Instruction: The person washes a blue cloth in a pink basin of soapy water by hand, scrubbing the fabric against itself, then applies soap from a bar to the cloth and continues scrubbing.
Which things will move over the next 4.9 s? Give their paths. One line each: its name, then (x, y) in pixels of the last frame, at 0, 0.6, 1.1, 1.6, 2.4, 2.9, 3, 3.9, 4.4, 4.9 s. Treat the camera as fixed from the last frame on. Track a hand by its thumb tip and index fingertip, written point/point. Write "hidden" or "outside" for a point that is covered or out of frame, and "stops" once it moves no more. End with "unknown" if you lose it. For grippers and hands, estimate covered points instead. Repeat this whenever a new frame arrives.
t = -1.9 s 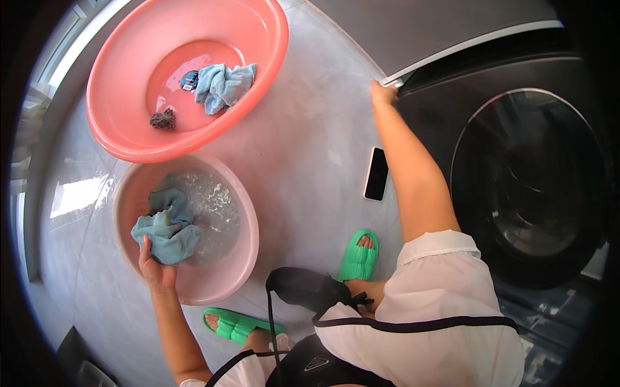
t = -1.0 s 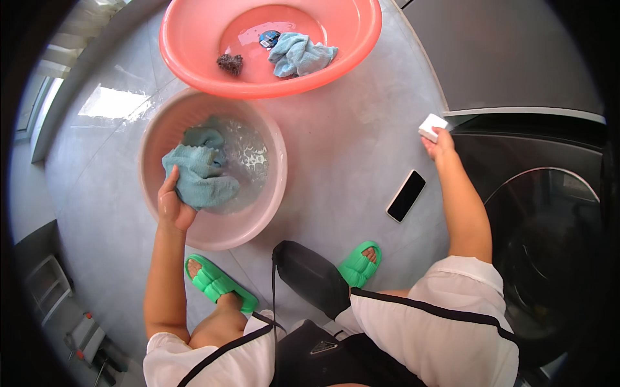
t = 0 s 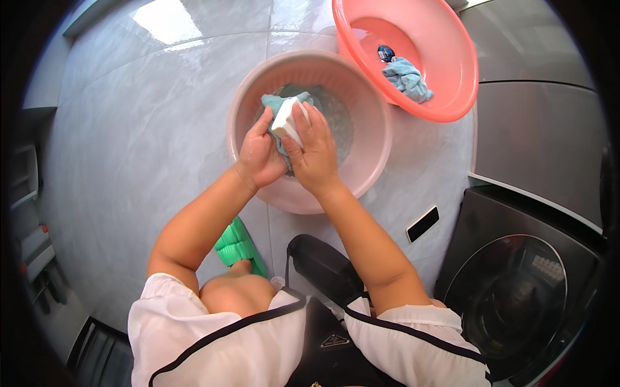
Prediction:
teal blue cloth: (285, 126) (309, 112) (320, 123) (305, 125) (318, 123) (310, 124) (304, 124) (314, 121) (347, 124) (346, 127)
white soap bar: (290, 121) (292, 120) (308, 121) (292, 118) (359, 117) (324, 116) (312, 110) (292, 114) (378, 115) (380, 113)
left hand: (258, 107)/(294, 106) (245, 81)/(288, 84) (276, 109)/(290, 108) (280, 109)/(288, 108) (263, 111)/(280, 105) (282, 119)/(298, 112) (279, 115)/(300, 109) (289, 96)/(315, 94) (292, 113)/(316, 101) (309, 105)/(320, 97)
right hand: (270, 141)/(282, 107) (327, 112)/(322, 105) (346, 111)/(339, 105) (311, 140)/(312, 130) (357, 123)/(349, 109) (319, 141)/(335, 110) (305, 147)/(323, 112) (286, 171)/(299, 125) (400, 116)/(377, 98) (402, 121)/(381, 99)

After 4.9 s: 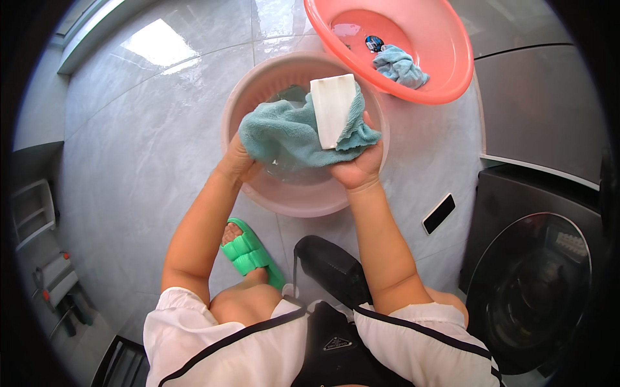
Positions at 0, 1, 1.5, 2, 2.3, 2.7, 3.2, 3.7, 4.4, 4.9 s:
teal blue cloth: (300, 131) (285, 128) (296, 132) (309, 132) (315, 131) (309, 122) (304, 120) (281, 126) (322, 138) (321, 142)
white soap bar: (333, 109) (287, 134) (304, 155) (271, 133) (283, 136) (278, 130) (310, 99) (287, 127) (355, 133) (393, 163)
left hand: (257, 117)/(275, 106) (272, 127)/(297, 124) (270, 121)/(297, 119) (238, 106)/(272, 97) (250, 103)/(284, 98) (248, 103)/(276, 95) (296, 147)/(302, 135) (283, 126)/(282, 114) (280, 139)/(290, 126) (211, 88)/(258, 82)
right hand: (359, 112)/(331, 95) (270, 142)/(286, 117) (317, 114)/(317, 106) (357, 115)/(340, 101) (330, 119)/(305, 105) (346, 111)/(321, 95) (302, 113)/(287, 105) (280, 139)/(264, 130) (366, 129)/(332, 110) (372, 163)/(346, 144)

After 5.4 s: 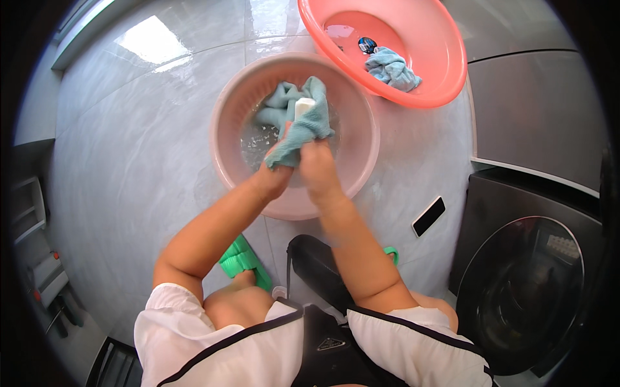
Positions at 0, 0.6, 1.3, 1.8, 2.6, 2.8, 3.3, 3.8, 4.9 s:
teal blue cloth: (298, 121) (278, 140) (305, 151) (302, 144) (322, 139) (325, 153) (290, 122) (284, 132) (277, 135)
white soap bar: (304, 108) (307, 128) (328, 151) (357, 144) (368, 145) (395, 162) (341, 136) hidden (258, 165)
left hand: (277, 125)/(297, 120) (273, 149)/(297, 153) (224, 136)/(295, 133) (200, 125)/(257, 114) (277, 155)/(296, 163) (262, 134)/(308, 142) (222, 112)/(249, 93) (270, 138)/(291, 135) (228, 107)/(266, 109)
right hand: (304, 119)/(299, 105) (286, 146)/(271, 138) (339, 132)/(312, 123) (344, 131)/(330, 119) (377, 130)/(356, 117) (374, 150)/(356, 135) (356, 126)/(346, 116) (298, 121)/(300, 108) (309, 115)/(296, 98)

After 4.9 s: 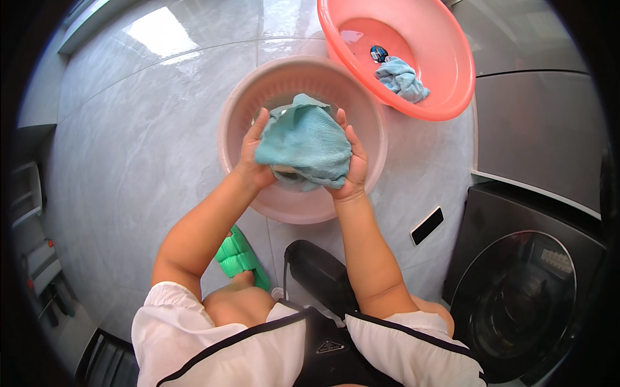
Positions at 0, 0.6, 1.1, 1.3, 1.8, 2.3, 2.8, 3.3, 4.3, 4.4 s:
teal blue cloth: (304, 143) (292, 135) (315, 137) (325, 141) (330, 164) (304, 147) (314, 170) (300, 151) (311, 148) (311, 149)
white soap bar: (283, 171) (294, 150) (382, 140) (395, 142) (395, 184) (361, 153) (346, 128) (292, 150) (304, 159) (304, 160)
left hand: (254, 109)/(293, 115) (267, 123)/(284, 125) (306, 171)/(301, 131) (295, 161)/(293, 135) (304, 144)/(304, 134) (297, 125)/(297, 93) (341, 172)/(341, 131) (322, 159)/(329, 131) (321, 162)/(325, 130) (318, 158)/(321, 128)
right hand: (339, 126)/(326, 108) (315, 136)/(304, 128) (373, 148)/(361, 129) (391, 158)/(376, 128) (400, 199)/(375, 154) (347, 152)/(347, 136) (330, 135)/(328, 124) (283, 165)/(306, 136) (318, 147)/(322, 134) (322, 145)/(324, 133)

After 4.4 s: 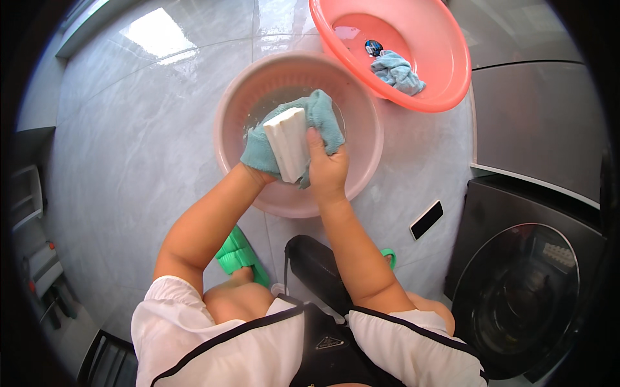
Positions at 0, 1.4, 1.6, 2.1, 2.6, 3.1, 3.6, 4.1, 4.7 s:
teal blue cloth: (295, 134) (287, 139) (300, 139) (346, 136) (306, 130) (281, 137) (289, 127) (293, 140) (297, 141)
white soap bar: (288, 144) (353, 143) (400, 139) (454, 150) (430, 146) (299, 104) (280, 119) (320, 126) (273, 125)
left hand: (302, 143)/(306, 114) (293, 132)/(290, 110) (268, 128)/(262, 108) (257, 119)/(271, 117) (232, 88)/(264, 79) (296, 111)/(313, 111) (297, 119)/(314, 112) (279, 103)/(313, 102) (247, 93)/(272, 104)
right hand: (305, 129)/(308, 118) (345, 149)/(339, 126) (393, 145)/(386, 115) (458, 169)/(450, 117) (460, 150)/(428, 113) (285, 123)/(299, 110) (269, 137)/(285, 119) (314, 123)/(321, 111) (319, 123)/(313, 113)

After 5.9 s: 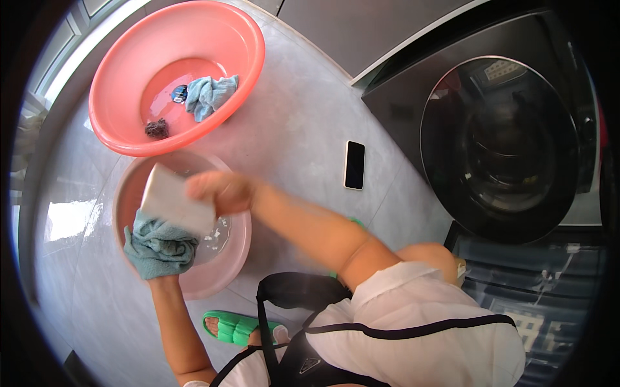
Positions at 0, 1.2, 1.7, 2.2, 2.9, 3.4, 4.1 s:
teal blue cloth: (161, 246) (255, 128) (224, 153) (130, 240) (100, 290) (102, 291) (119, 284)
white soap bar: (178, 199) (372, 61) (269, 144) stops
left hand: (118, 230)/(137, 208) (226, 105)/(249, 107) (198, 127)/(224, 122) (99, 228)/(114, 214) (126, 296)/(138, 290) (94, 278)/(103, 275) (104, 283)/(109, 277)
right hand: (178, 190)/(165, 196) (355, 71)/(356, 69) (361, 68)/(354, 66) (142, 226)/(138, 202) (90, 273)/(88, 263) (103, 313)/(104, 306) (124, 278)/(124, 273)

